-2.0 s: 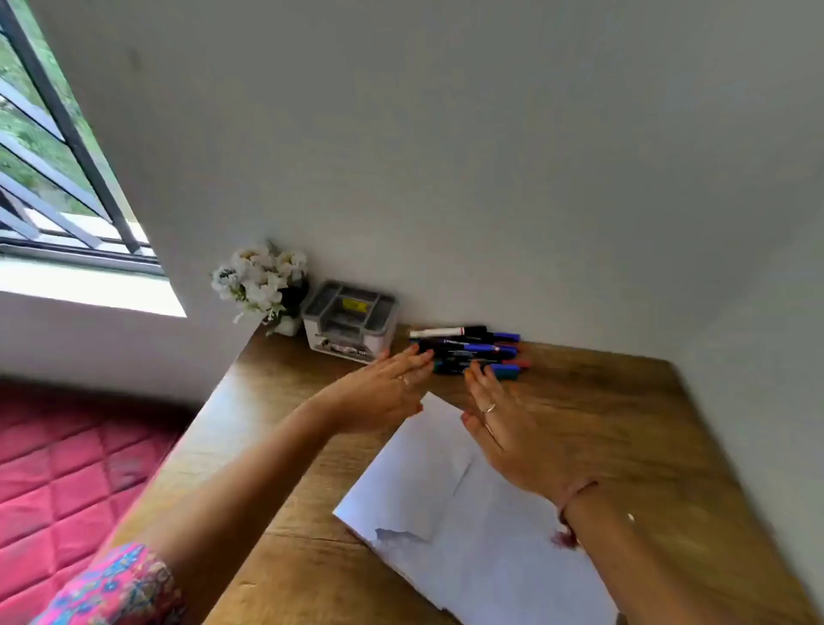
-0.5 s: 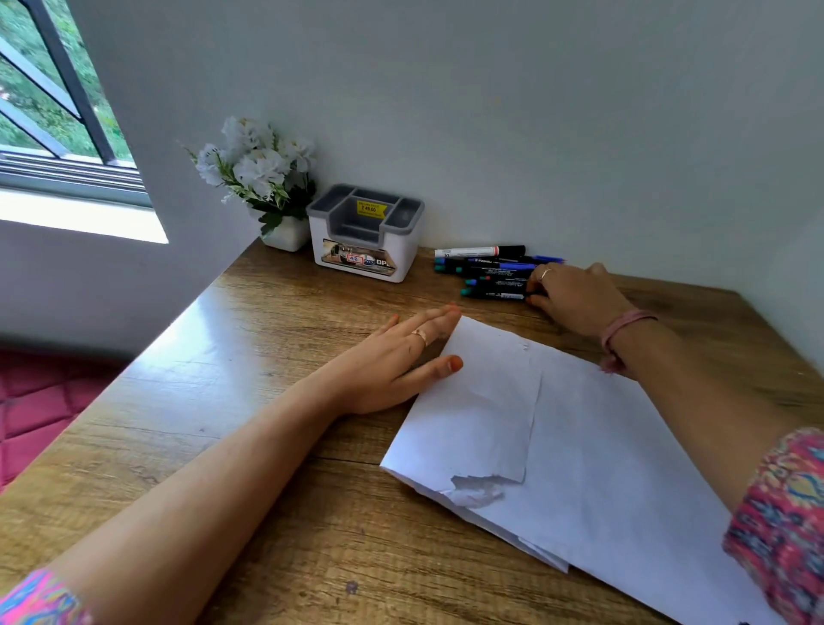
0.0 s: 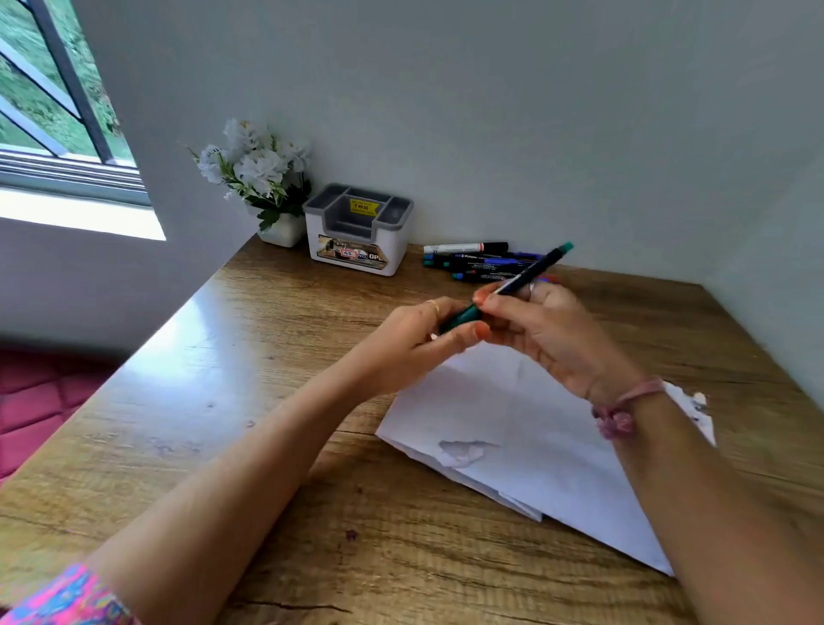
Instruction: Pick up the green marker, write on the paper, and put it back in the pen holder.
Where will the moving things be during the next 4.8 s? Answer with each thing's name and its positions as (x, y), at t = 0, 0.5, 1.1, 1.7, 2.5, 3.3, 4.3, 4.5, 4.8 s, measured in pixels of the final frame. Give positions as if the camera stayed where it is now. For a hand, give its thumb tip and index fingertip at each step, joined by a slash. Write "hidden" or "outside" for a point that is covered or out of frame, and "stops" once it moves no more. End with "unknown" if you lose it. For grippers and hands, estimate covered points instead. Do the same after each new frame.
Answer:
green marker: (510, 285) (504, 289) (515, 309) (441, 352) (450, 366) (452, 360) (455, 348) (454, 350) (478, 327)
green marker cap: (456, 320) (422, 320) (383, 319) (396, 335) stops
left hand: (482, 324)/(475, 325) (469, 308)/(449, 346) (420, 374)/(421, 317) (413, 396)/(411, 334) (405, 416)/(415, 329) (410, 400)/(414, 341) (411, 397)/(409, 336) stops
right hand: (476, 296)/(470, 296) (464, 309)/(447, 306) (470, 318)/(466, 317) (403, 406)/(399, 402) (414, 417)/(407, 419) (408, 408)/(407, 410) (411, 396)/(415, 398) (411, 397)/(413, 399) (423, 367)/(426, 366)

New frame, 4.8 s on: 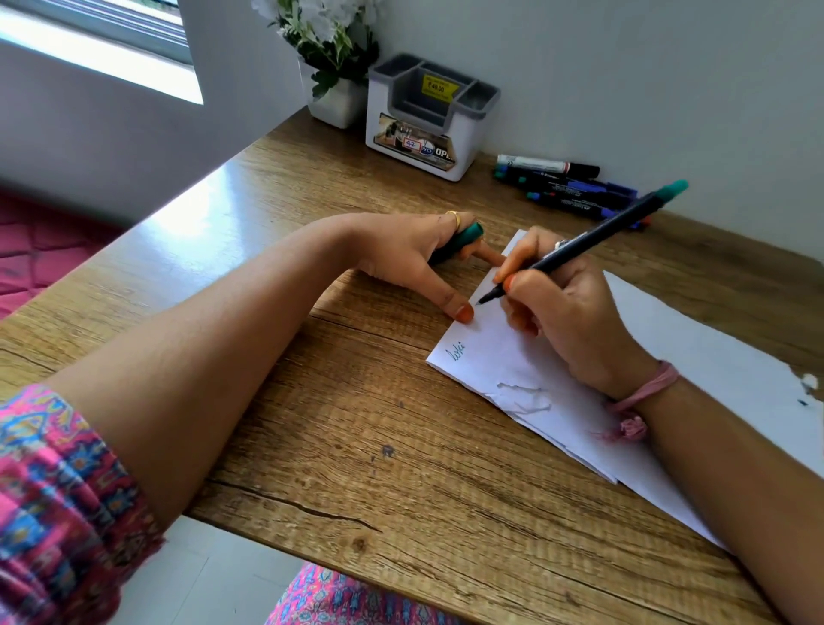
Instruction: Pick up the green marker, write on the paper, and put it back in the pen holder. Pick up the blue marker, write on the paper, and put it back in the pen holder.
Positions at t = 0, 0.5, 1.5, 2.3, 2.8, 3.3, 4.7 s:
green marker: (583, 242) (629, 218) (582, 246) (468, 142) outside (407, 5) (408, 38)
green marker cap: (458, 241) (472, 224) (497, 234) (410, 123) outside outside (411, 8)
left hand: (478, 317)/(478, 254) (512, 258)/(477, 249) (505, 259)/(480, 256) (433, 126)/(439, 125) outside outside (549, 204)/(537, 192)
right hand: (499, 282)/(503, 281) (574, 207)/(569, 209) (519, 246)/(521, 213) (527, 288)/(536, 258) (523, 288)/(534, 252) (517, 283)/(531, 246) (525, 296)/(532, 260)

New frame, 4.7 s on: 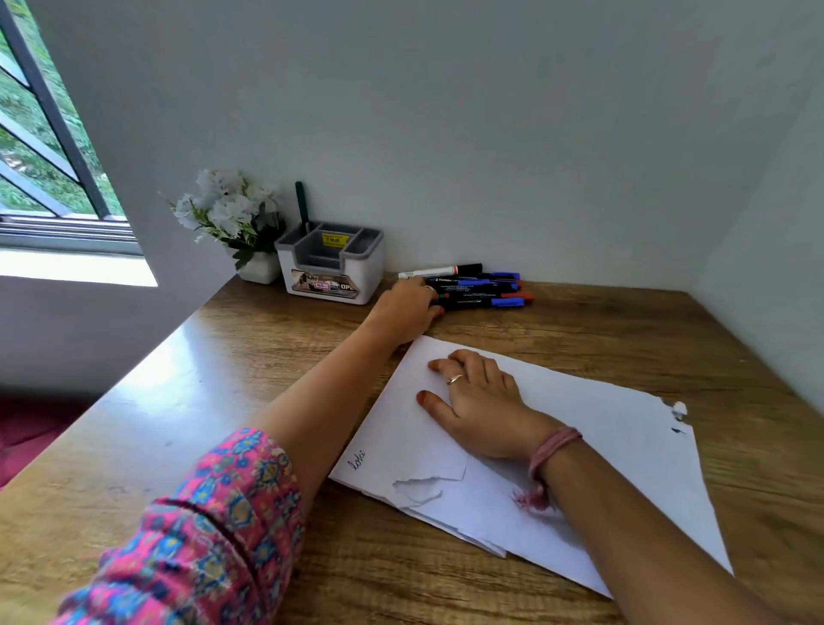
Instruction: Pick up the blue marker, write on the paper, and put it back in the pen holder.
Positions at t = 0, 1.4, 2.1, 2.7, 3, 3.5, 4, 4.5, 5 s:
blue marker: (476, 303) (460, 303) (458, 332) (416, 373) (416, 377) (413, 379) (416, 374) stops
blue marker cap: (507, 303) hidden (348, 361) (355, 373) stops
left hand: (440, 304)/(432, 295) (443, 335)/(448, 373) (386, 382)/(390, 368) (381, 419)/(409, 376) (378, 425)/(409, 374) (380, 418)/(409, 376) stops
right hand: (419, 391)/(427, 356) (431, 324)/(413, 326) (423, 338)/(425, 340) (385, 421)/(380, 422) (386, 426)/(379, 426) (378, 433)/(377, 428) (383, 423)/(380, 423) (382, 420)/(383, 420) (381, 416)/(384, 418)

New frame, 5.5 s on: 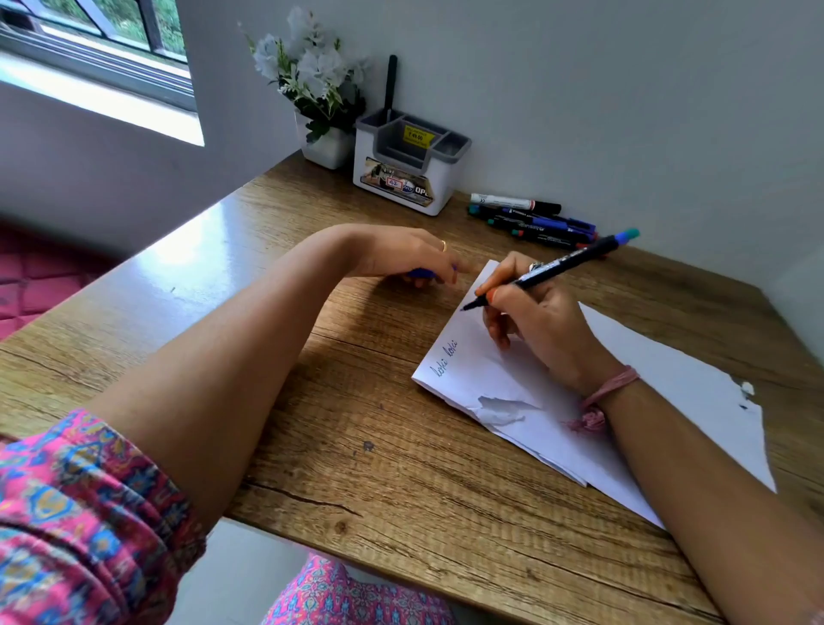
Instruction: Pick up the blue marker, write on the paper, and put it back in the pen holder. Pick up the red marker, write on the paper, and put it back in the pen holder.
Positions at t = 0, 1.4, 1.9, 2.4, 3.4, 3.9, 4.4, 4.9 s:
blue marker: (551, 269) (548, 255) (447, 164) (360, 27) (393, 88) stops
red marker: (554, 241) (554, 241) (554, 241) (554, 241) (554, 241) (554, 241) (568, 240) (520, 208)
blue marker cap: (421, 273) (490, 246) (399, 138) outside (395, 60) (388, 68) stops
red marker cap: (591, 250) (591, 250) (591, 250) (591, 250) (591, 250) (591, 250) (595, 249) (530, 239)
left hand: (456, 280)/(473, 270) (473, 254)/(484, 239) (413, 139)/(418, 127) outside (380, 61)/(390, 45) (489, 64)/(487, 45) (536, 230)/(531, 223) (516, 179)/(505, 176)
right hand: (489, 291)/(483, 297) (500, 254)/(503, 228) (483, 314)/(495, 277) (483, 312)/(495, 275) (506, 302)/(494, 264) (482, 312)/(493, 272) (482, 311)/(493, 272) (481, 317)/(494, 279)

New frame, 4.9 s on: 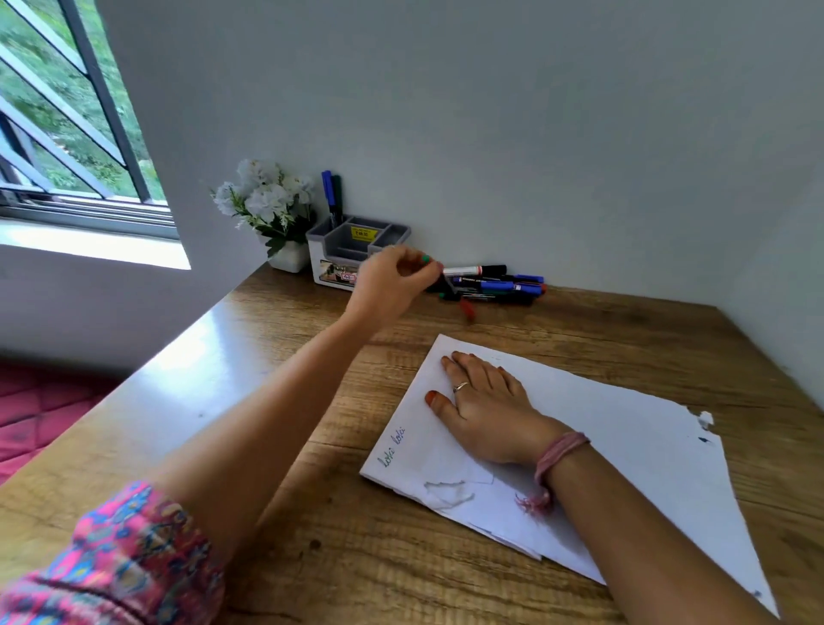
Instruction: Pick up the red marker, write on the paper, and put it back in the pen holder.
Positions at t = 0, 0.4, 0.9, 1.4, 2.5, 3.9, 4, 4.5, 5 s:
red marker: (448, 286) (407, 299) (469, 311) (495, 297) (444, 363) stops
red marker cap: (467, 309) (427, 333) (425, 357) hidden hidden hidden hidden hidden hidden
left hand: (439, 263)/(432, 260) (401, 260)/(398, 260) (451, 303)/(458, 351) (463, 317)/(464, 335) (406, 402)/(431, 357) (411, 395)/(431, 357) stops
right hand: (429, 391)/(441, 351) (425, 349)/(440, 320) (446, 310)/(436, 321) (464, 297)/(449, 306) (415, 405)/(414, 409) (414, 404)/(412, 403) (416, 405)/(416, 407) (416, 401)/(414, 401) (411, 397)/(414, 398)

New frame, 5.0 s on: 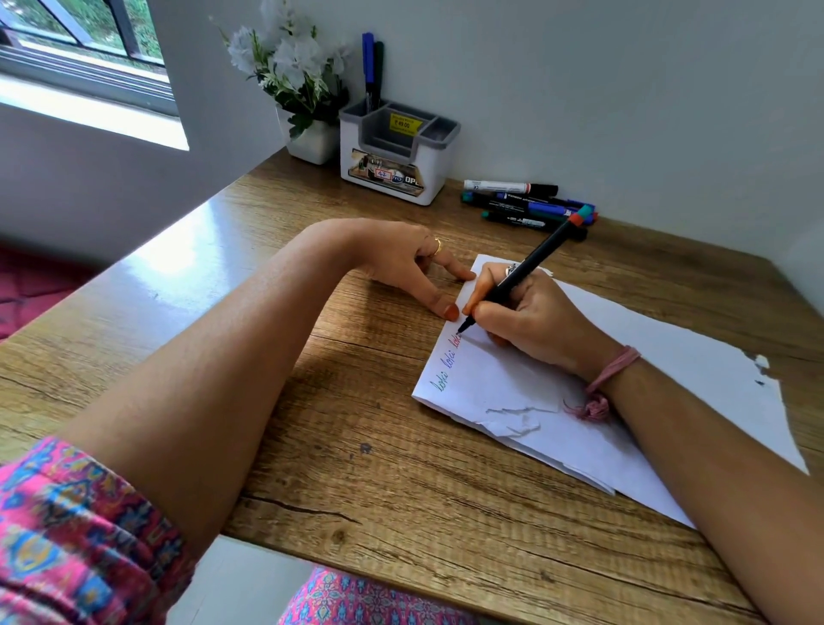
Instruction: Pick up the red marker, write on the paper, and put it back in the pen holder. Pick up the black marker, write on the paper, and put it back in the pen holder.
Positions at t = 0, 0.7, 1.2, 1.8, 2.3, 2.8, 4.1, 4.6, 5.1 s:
red marker: (525, 268) (551, 269) (530, 262) (489, 183) (374, 87) (363, 27) (378, 73) stops
black marker: (530, 223) (530, 223) (530, 223) (530, 223) (530, 223) (530, 223) (539, 224) (510, 203) (513, 218)
red marker cap: hidden (449, 257) (462, 254) (443, 180) (328, 29) outside (378, 57) stops
left hand: (460, 308)/(478, 268) (443, 268)/(466, 263) (451, 255)/(471, 256) (437, 184)/(443, 170) (351, 55)/(324, 29) outside (519, 199)/(507, 193) (495, 189)/(491, 173) (522, 185)/(522, 150)
right hand: (466, 309)/(472, 310) (503, 254)/(511, 252) (477, 263)/(478, 241) (501, 263)/(504, 245) (484, 296)/(486, 265) (481, 293)/(485, 260) (484, 293)/(485, 261) (482, 293)/(486, 264) (500, 239)/(500, 228)

